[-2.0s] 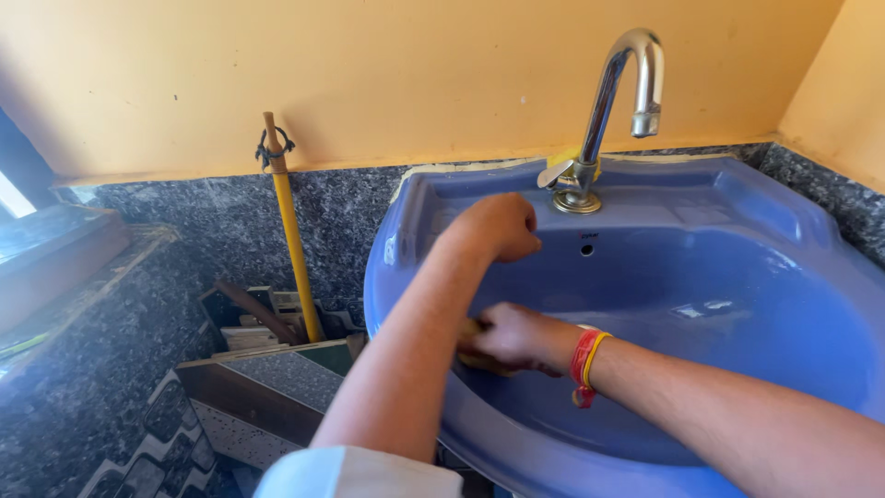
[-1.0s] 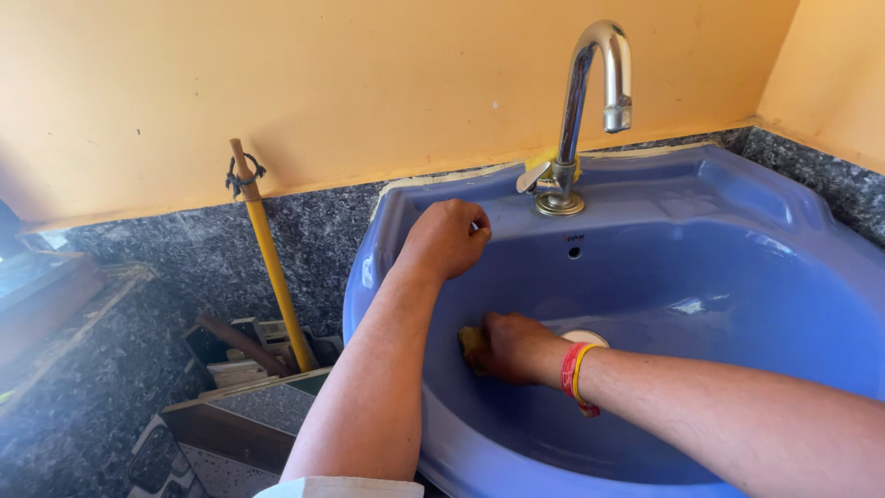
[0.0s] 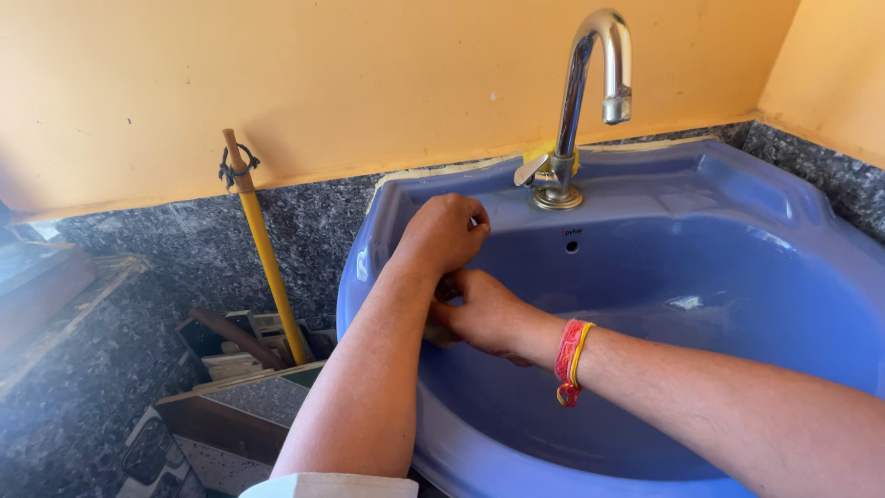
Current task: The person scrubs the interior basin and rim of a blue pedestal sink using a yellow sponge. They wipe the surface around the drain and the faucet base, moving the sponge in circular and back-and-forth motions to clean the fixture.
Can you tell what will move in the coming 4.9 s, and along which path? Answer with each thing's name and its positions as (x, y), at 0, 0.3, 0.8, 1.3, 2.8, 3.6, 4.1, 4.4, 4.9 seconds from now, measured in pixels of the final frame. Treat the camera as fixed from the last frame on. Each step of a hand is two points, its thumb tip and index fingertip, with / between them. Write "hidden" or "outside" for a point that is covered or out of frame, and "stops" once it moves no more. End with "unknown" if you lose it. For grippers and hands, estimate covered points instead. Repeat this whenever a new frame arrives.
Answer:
yellow sponge: (437, 329) (442, 319) (433, 326) (437, 320) (427, 327) (432, 326) (468, 339) (451, 342) (463, 333)
right hand: (424, 315)/(432, 312) (436, 325)/(451, 322) (420, 311)/(429, 305) (433, 340)/(444, 312) (432, 348)/(436, 324) (431, 348)/(436, 319) (460, 347)/(472, 323) (447, 353)/(451, 327) (458, 340)/(476, 318)

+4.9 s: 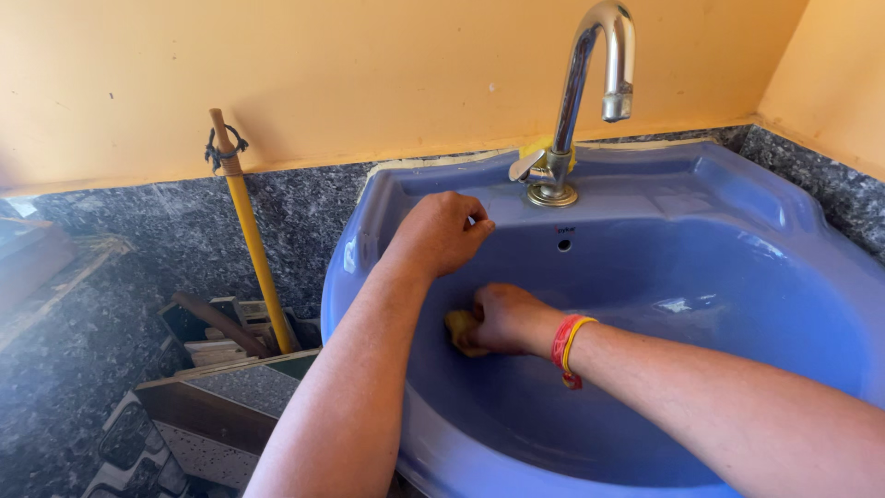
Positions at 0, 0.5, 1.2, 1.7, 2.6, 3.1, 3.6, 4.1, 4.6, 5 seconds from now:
yellow sponge: (462, 332) (430, 311) (431, 308) (426, 321) (473, 330) (446, 330) (433, 336) (451, 346) (461, 355) (461, 372)
left hand: (489, 225)/(482, 221) (489, 225)/(479, 222) (488, 219)/(476, 219) (492, 209)/(475, 218) (494, 204)/(471, 237) (498, 199)/(478, 228) (495, 194)/(476, 228) (495, 199)/(474, 232) (493, 203)/(469, 241) (494, 204)/(470, 240)
right hand: (457, 339)/(475, 317) (431, 324)/(447, 312) (419, 318)/(429, 308) (429, 336)/(435, 319) (461, 341)/(473, 327) (444, 340)/(463, 331) (422, 318)/(431, 317) (444, 360)/(449, 344) (455, 368)/(464, 353) (444, 379)/(450, 366)

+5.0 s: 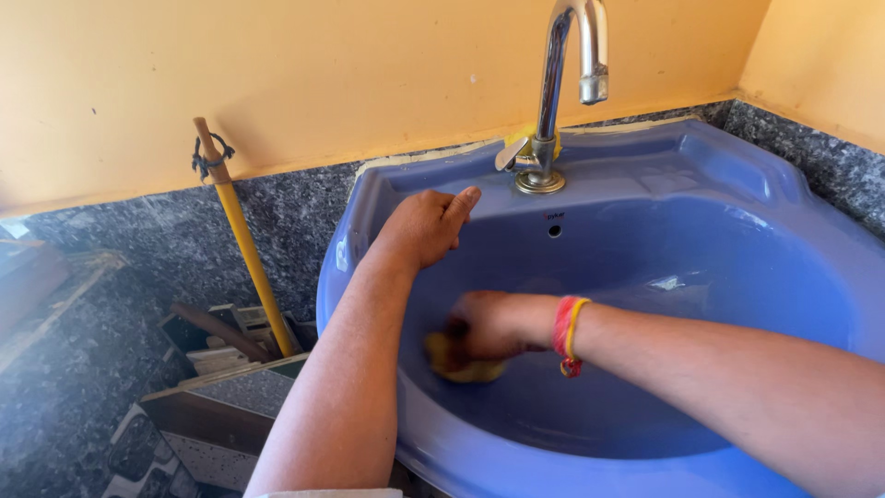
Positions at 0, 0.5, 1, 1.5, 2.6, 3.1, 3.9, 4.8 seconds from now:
yellow sponge: (454, 360) (433, 362) (519, 372) (480, 396) (495, 426) (495, 435) (507, 437) (533, 420)
left hand: (478, 189)/(457, 227) (475, 189)/(455, 227) (481, 188)/(458, 227) (482, 191)/(460, 225) (556, 233)/(529, 245) stops
right hand: (437, 368)/(443, 355) (444, 376)/(432, 362) (491, 401)/(482, 382) (494, 407)/(483, 386) (511, 435)/(502, 409) (523, 447)/(505, 426) (530, 450)/(501, 430) (555, 440)/(530, 410)

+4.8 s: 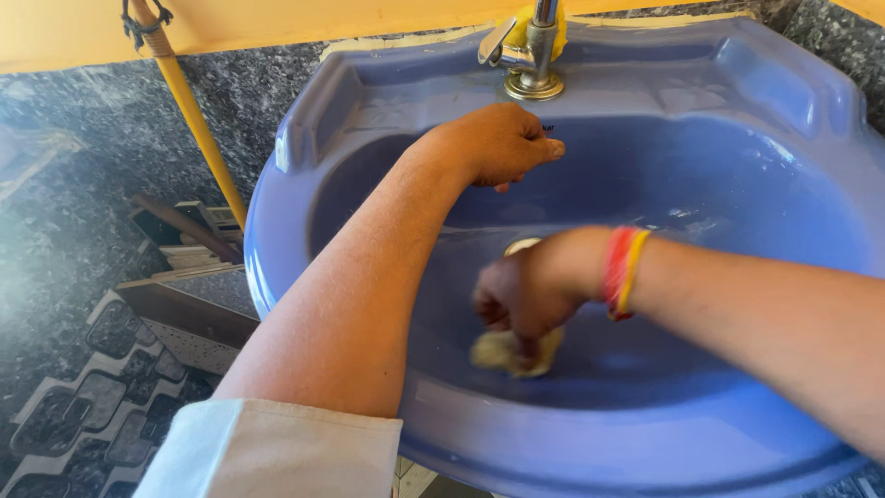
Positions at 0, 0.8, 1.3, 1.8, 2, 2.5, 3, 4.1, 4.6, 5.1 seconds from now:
yellow sponge: (512, 351) (489, 367) (568, 332) (546, 360) (607, 348) (680, 302) (702, 329) (761, 256) (706, 304) (693, 166)
left hand: (564, 151)/(528, 166) (565, 156)/(534, 166) (565, 159)/(537, 167) (573, 165)/(544, 173) (579, 174)/(548, 183) (586, 173)/(558, 176) (587, 190)/(566, 177) (599, 207)/(589, 183) (596, 204)/(588, 177) (595, 205)/(585, 184)
right hand: (532, 373)/(509, 341) (519, 384)/(484, 362) (550, 368)/(515, 336) (562, 376)/(532, 342) (629, 358)/(589, 333) (680, 310)/(675, 297) (715, 335)/(725, 314) (802, 251)/(772, 243) (733, 319)/(696, 297) (714, 194)/(716, 189)

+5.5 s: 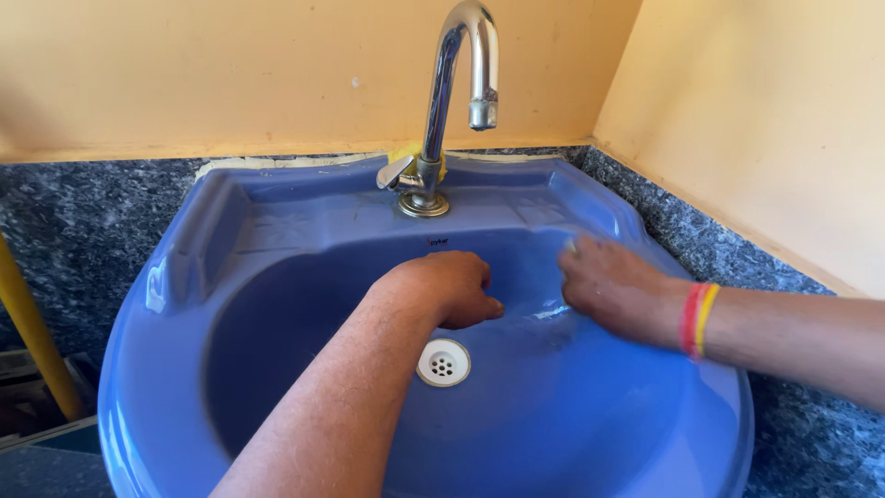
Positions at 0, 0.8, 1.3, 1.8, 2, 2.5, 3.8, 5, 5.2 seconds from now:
yellow sponge: (570, 252) (556, 343) (495, 256) (481, 280) (489, 299) (452, 279) (476, 303) (477, 325) (472, 296)
left hand: (494, 317)/(481, 295) (485, 310)/(473, 291) (441, 277)/(434, 267) (429, 256)/(422, 247) (431, 261)/(424, 250) (432, 259)/(426, 248) (451, 290)/(439, 254) (453, 323)/(436, 279) (458, 308)/(438, 278)
right hand: (588, 300)/(588, 300) (567, 343)/(554, 338) (519, 283)/(512, 271) (515, 303)/(493, 283) (520, 309)/(500, 293) (479, 300)/(459, 282) (465, 306)/(463, 304) (484, 328)/(481, 321) (481, 283)/(481, 267)

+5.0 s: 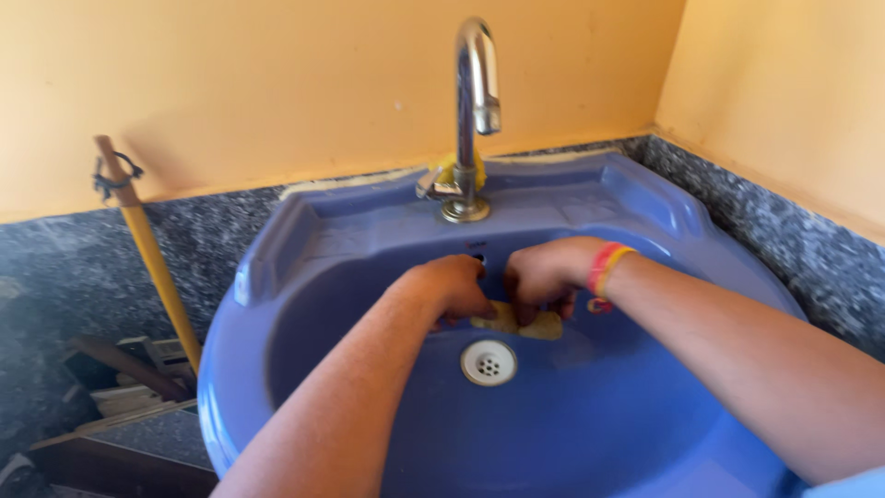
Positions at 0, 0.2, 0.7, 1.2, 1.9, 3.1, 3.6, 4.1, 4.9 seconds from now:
yellow sponge: (517, 321) (512, 293) (449, 224) (438, 217) (426, 215) (379, 217) (419, 211) (411, 214) (423, 213)
left hand: (490, 318)/(480, 277) (495, 304)/(481, 276) (434, 226)/(410, 209) (428, 238)/(408, 217) (418, 237)/(400, 215) (411, 230)/(413, 217) (420, 249)/(442, 214) (432, 252)/(428, 210) (435, 222)/(432, 207)
right hand: (523, 324)/(523, 317) (518, 280)/(520, 265) (513, 201)/(517, 196) (506, 244)/(491, 218) (487, 267)/(485, 230) (473, 289)/(468, 245) (471, 300)/(464, 259) stops

